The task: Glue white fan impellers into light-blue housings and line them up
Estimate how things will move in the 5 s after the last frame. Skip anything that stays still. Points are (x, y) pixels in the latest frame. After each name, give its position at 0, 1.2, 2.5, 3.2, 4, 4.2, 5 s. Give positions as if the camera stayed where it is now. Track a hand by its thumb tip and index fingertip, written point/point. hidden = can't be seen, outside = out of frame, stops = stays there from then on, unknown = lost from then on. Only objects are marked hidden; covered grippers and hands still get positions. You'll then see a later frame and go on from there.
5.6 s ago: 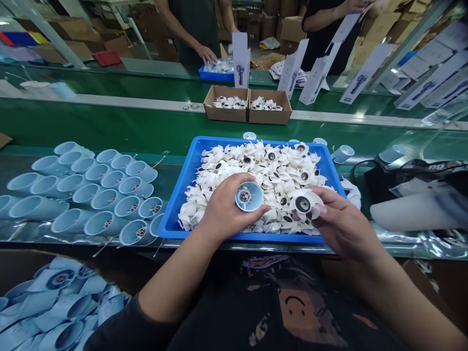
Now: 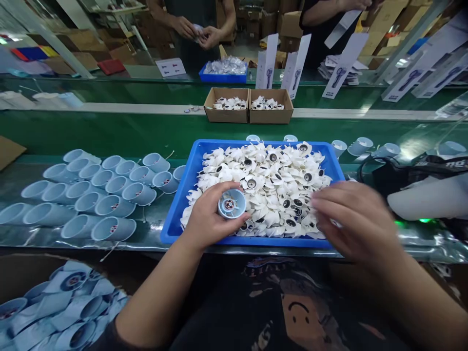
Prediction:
light-blue housing: (232, 204) (265, 227) (243, 219) (245, 214) (248, 214) (249, 215) (274, 228)
left hand: (249, 215)/(240, 189) (276, 248)/(275, 207) (251, 237)/(251, 200) (253, 232)/(254, 198) (257, 231)/(256, 196) (255, 233)/(258, 196) (287, 246)/(281, 209)
right hand: (316, 214)/(306, 202) (311, 226)/(295, 210) (269, 89)/(271, 95) (284, 198)/(272, 185) (286, 208)/(281, 208) (284, 205)/(278, 203) (309, 215)/(295, 209)

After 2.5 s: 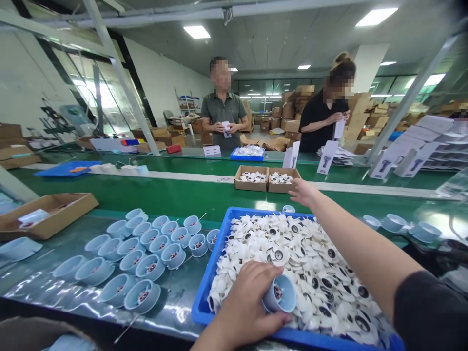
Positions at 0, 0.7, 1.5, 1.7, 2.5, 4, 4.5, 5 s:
white glue bottle: outside outside outside outside outside hidden hidden (431, 272)
light-blue housing: (279, 294) (281, 289) (283, 288) (285, 290) (311, 309) hidden hidden hidden
light-blue housing: (214, 238) (214, 238) (214, 238) (214, 238) (214, 238) hidden (241, 244) (366, 343)
left hand: (288, 321)/(287, 272) (290, 314)/(287, 271) (293, 313)/(289, 268) (293, 315)/(291, 268) (330, 338)/(316, 287) (216, 233)/(220, 224) (249, 257)/(245, 228) outside/(377, 330)
right hand: (289, 175)/(289, 177) (313, 273)/(299, 257) (318, 286)/(312, 286) (314, 283)/(308, 278) (345, 296)/(329, 287) unknown

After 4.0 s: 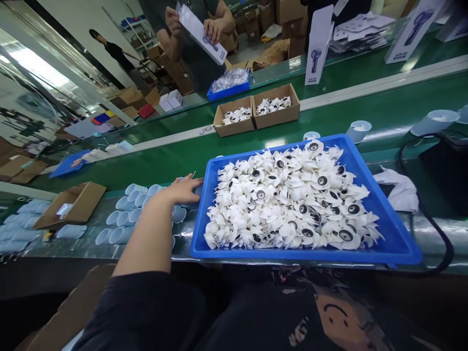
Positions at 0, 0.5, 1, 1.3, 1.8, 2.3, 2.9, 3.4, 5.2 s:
white glue bottle: hidden hidden (461, 187) (448, 190) (449, 192) stops
light-blue housing: hidden (198, 202) (333, 267) (342, 278) (295, 235) (255, 219) (252, 216) (281, 226) (276, 203)
white fan impeller: hidden hidden hidden hidden hidden hidden hidden (307, 220) (276, 201)
left hand: (202, 189)/(205, 179) (215, 210)/(200, 184) (369, 306)/(348, 257) (381, 314)/(351, 271) (316, 258)/(306, 216) (275, 228)/(263, 204) (270, 224)/(257, 203) (287, 241)/(286, 208) (190, 205)/(187, 194)

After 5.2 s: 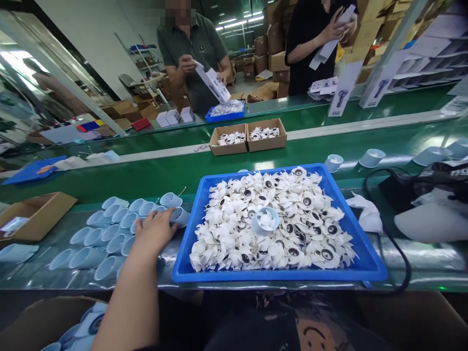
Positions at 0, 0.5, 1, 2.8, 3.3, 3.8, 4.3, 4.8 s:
white glue bottle: (433, 222) (430, 228) (421, 252) hidden hidden outside stops
light-blue housing: (265, 223) (265, 223) (265, 223) (235, 163) (234, 169) (233, 176) stops
light-blue housing: (179, 216) (183, 224) (318, 289) (229, 187) (215, 171) (230, 215) (255, 247) (264, 252)
white fan impeller: (266, 220) (266, 220) (266, 220) (230, 158) hidden hidden hidden hidden
left hand: (178, 223)/(176, 211) (194, 238)/(174, 211) (324, 322)/(336, 268) (238, 197)/(237, 176) (228, 177)/(222, 169) (247, 229)/(239, 204) (264, 266)/(263, 230) (276, 271)/(274, 228)

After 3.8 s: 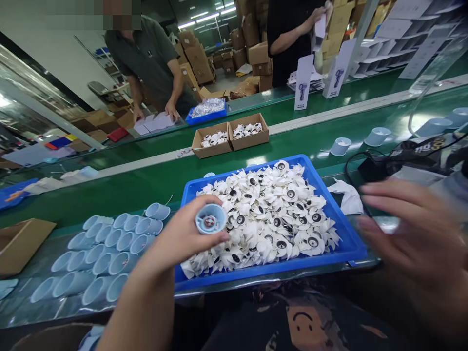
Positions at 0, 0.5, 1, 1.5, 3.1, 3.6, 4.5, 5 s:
white glue bottle: (431, 187) (431, 187) (431, 187) (431, 187) hidden hidden (342, 192) (364, 206)
light-blue housing: (211, 219) (238, 247) (245, 251) (245, 253) (190, 186) stops
light-blue housing: (157, 212) (157, 212) (157, 212) (157, 212) (161, 195) (222, 229) (298, 267) (276, 255)
left hand: (229, 231)/(220, 206) (250, 264)/(247, 229) (261, 267)/(256, 226) (267, 271)/(260, 226) (173, 198)/(161, 189) (217, 240)/(222, 208) (332, 302)/(311, 249) (296, 284)/(285, 225)

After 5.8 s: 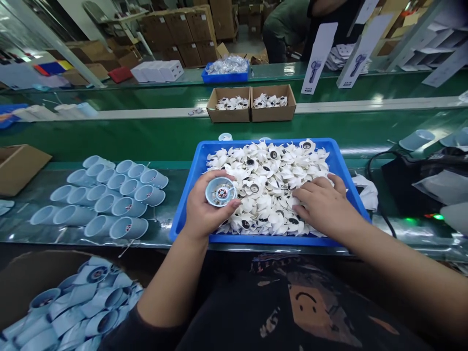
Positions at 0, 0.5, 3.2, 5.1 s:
light-blue housing: (221, 192) (258, 208) (194, 137) (194, 137)
light-blue housing: (154, 178) (154, 178) (174, 197) (211, 195)
left hand: (242, 201)/(227, 176) (264, 227)/(262, 188) (212, 213)/(195, 172) (236, 201)/(221, 179)
right hand: (299, 203)/(297, 201) (312, 208)/(297, 196) unknown

